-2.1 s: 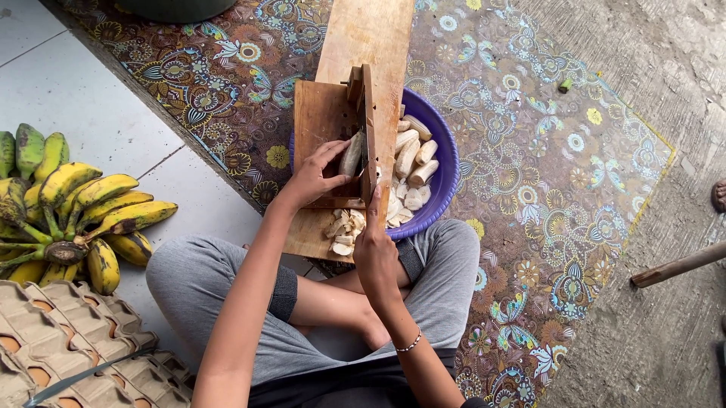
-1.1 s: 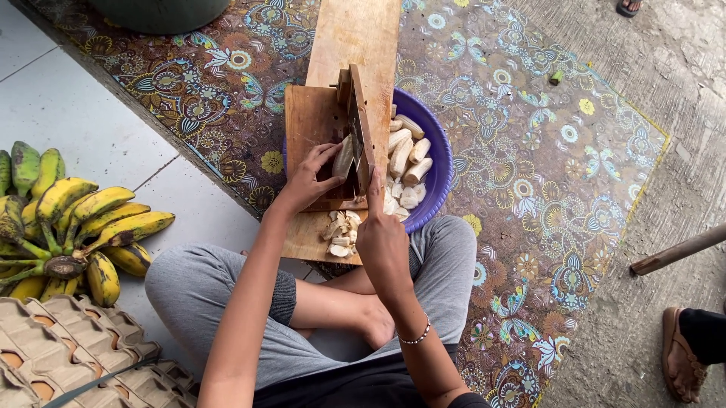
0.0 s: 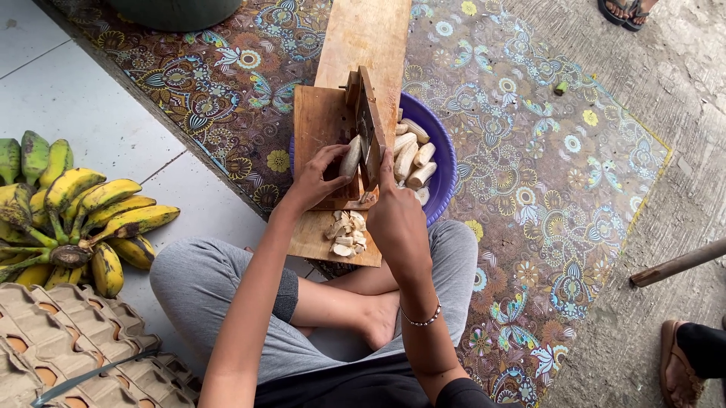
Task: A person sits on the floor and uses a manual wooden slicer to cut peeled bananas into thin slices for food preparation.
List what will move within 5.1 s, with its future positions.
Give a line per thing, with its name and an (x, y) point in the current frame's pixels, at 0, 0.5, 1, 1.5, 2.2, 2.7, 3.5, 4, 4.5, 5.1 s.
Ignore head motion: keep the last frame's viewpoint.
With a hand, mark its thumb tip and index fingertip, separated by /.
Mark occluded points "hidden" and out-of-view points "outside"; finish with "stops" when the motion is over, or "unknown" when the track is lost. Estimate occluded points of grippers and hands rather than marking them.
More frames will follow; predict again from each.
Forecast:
wooden slicer blade lever: (373, 119) (370, 132) (369, 134) (371, 122) (369, 137) (371, 120) (368, 135) (371, 118) (370, 127) (368, 136)
right hand: (382, 207)/(386, 154) (372, 231)/(380, 186) (370, 231)/(378, 191) (380, 217)/(384, 172) (365, 235)/(375, 196) (382, 212)/(384, 160) (366, 235)/(376, 194) (382, 214)/(386, 161) (372, 229)/(379, 181) (365, 233)/(375, 194)

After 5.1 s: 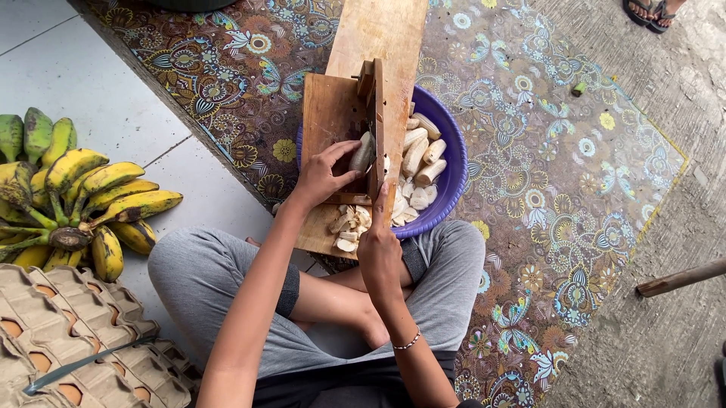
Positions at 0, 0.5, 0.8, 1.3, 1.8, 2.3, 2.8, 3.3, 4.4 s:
wooden slicer blade lever: (379, 130) (385, 115) (384, 115) (381, 124) (379, 131) (384, 113) (380, 125) (381, 124) (379, 132)
right hand: (370, 231)/(383, 191) (390, 218)/(396, 160) (389, 220)/(396, 164) (378, 231)/(388, 183) (376, 231)/(387, 187) (393, 221)/(399, 166) (375, 231)/(387, 183) (380, 228)/(395, 178) (373, 232)/(386, 187)

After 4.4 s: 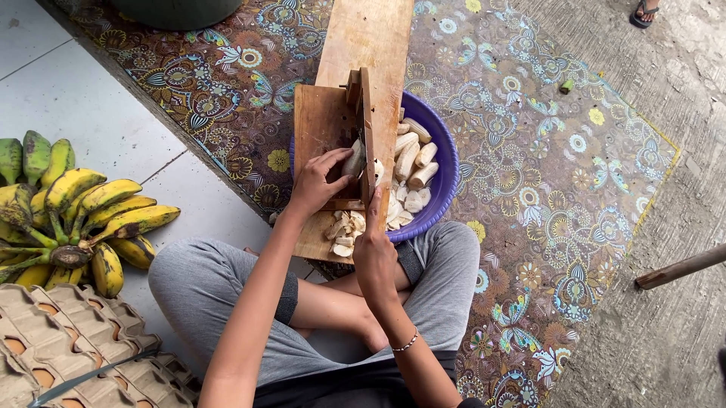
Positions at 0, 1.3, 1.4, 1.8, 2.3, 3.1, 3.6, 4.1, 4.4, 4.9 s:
wooden slicer blade lever: (369, 138) (371, 131) (371, 131) (369, 133) (370, 121) (368, 129) (368, 136) stops
right hand: (367, 236)/(377, 192) (374, 232)/(381, 185) (374, 232)/(379, 189) (373, 233)/(383, 188) (378, 226)/(386, 174) (369, 234)/(379, 184) (340, 220)/(376, 187) (346, 227)/(382, 185) (364, 225)/(385, 185) (377, 226)/(385, 176)

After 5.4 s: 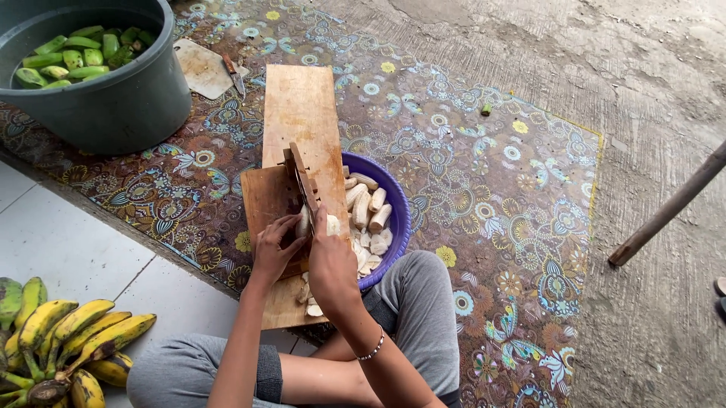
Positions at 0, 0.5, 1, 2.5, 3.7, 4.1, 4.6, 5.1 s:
right hand: (328, 256)/(325, 208) (334, 274)/(329, 227) (336, 277)/(330, 234) (333, 279)/(330, 237) (333, 276)/(328, 229) (334, 281)/(331, 239) (337, 267)/(328, 219) (335, 271)/(329, 223)

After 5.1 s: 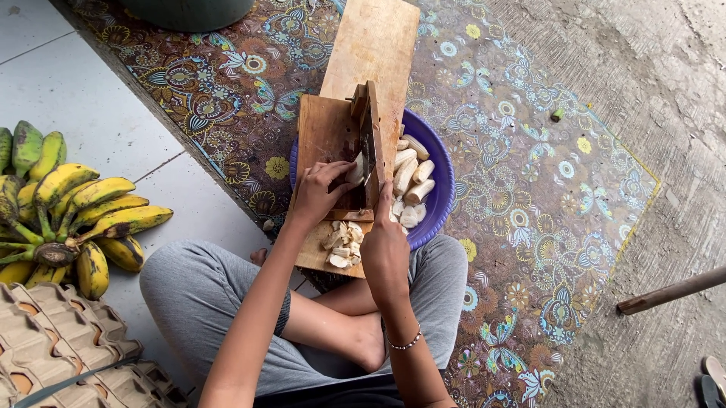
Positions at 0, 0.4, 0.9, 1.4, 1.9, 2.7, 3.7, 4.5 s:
right hand: (379, 237)/(389, 185) (371, 244)/(381, 197) (374, 240)/(385, 188) (381, 235)/(391, 183) (375, 241)/(385, 194) (383, 231)/(391, 175) (378, 243)/(386, 190) (381, 235)/(391, 183)

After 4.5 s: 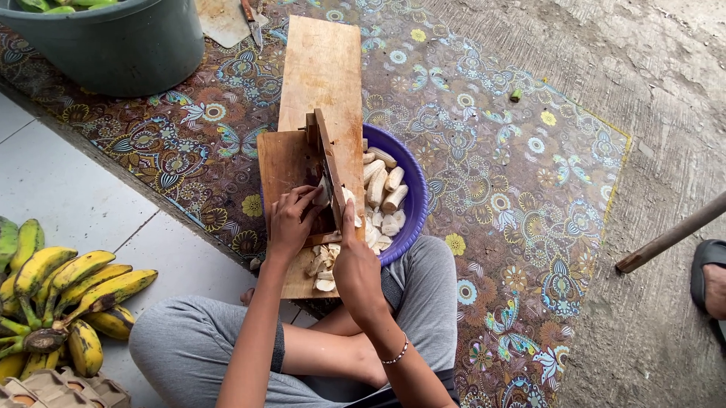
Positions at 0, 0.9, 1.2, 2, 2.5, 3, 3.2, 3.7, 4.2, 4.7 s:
right hand: (353, 254)/(352, 202) (353, 259)/(349, 212) (349, 265)/(348, 218) (355, 249)/(351, 198) (351, 262)/(348, 221) (351, 257)/(350, 215) (356, 249)/(350, 197) (350, 262)/(347, 209) (347, 265)/(345, 220) (354, 253)/(349, 200)

